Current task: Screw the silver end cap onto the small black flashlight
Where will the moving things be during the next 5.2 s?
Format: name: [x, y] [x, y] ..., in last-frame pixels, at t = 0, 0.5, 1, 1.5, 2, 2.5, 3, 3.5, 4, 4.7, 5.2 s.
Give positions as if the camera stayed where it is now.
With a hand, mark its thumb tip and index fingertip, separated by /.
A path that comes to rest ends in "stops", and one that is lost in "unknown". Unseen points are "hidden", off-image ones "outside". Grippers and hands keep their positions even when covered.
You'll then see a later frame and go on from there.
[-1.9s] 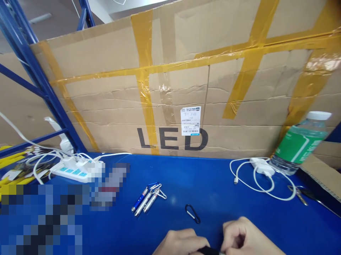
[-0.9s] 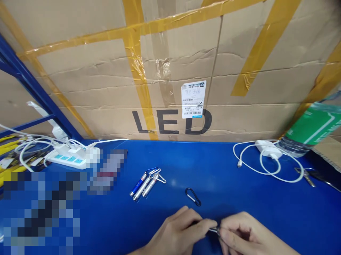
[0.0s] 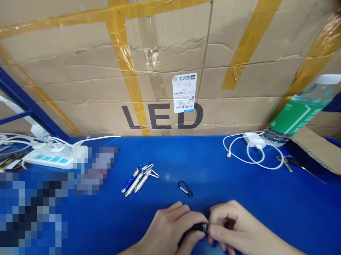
small black flashlight: [196, 227] [188, 217] [191, 217] [192, 223] [192, 221] [195, 226] [196, 228] [192, 219] [197, 228] [195, 230] [196, 234]
silver end cap: [206, 228] [201, 215] [203, 220] [203, 224] [202, 221] [208, 229] [206, 229] [202, 220] [206, 231] stops
left hand: [202, 228]/[207, 228] [196, 217]/[203, 216] [195, 218]/[203, 222] [196, 224]/[196, 232] [195, 219]/[197, 229] [201, 230]/[210, 213] [200, 233]/[211, 230] [197, 220]/[206, 222] [199, 226]/[211, 236] [201, 236]/[203, 233] [198, 233]/[200, 240]
right hand: [196, 228]/[212, 248] [204, 221]/[197, 211] [206, 220]/[202, 222] [202, 222]/[207, 228] [202, 220]/[205, 225] [203, 230]/[211, 233] [202, 223]/[212, 236] [221, 222]/[208, 226] [220, 235]/[211, 237] [203, 230]/[206, 239] [199, 229]/[207, 238]

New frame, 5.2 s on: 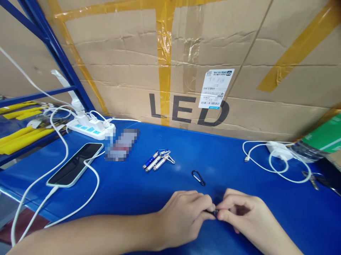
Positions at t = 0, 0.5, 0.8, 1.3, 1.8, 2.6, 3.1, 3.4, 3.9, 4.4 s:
small black flashlight: [207, 212] [207, 209] [209, 209] [203, 199] [201, 197] [206, 204] [203, 203] [203, 203] [201, 202] [201, 200]
silver end cap: [216, 212] [214, 209] [217, 210] [215, 199] [212, 196] [217, 204] [220, 205] [220, 203] [216, 203] [215, 201]
left hand: [209, 211]/[210, 217] [210, 212]/[214, 209] [214, 212]/[220, 208] [211, 201]/[218, 204] [208, 197]/[215, 198] [210, 205]/[210, 211] [210, 206]/[210, 211] unknown
right hand: [211, 208]/[217, 217] [211, 203]/[229, 222] [211, 206]/[233, 224] [218, 203]/[215, 197] [217, 201]/[215, 198] [217, 205]/[221, 215] [220, 207]/[226, 217] [223, 205]/[221, 212] [219, 205]/[214, 207] [217, 203]/[216, 211]

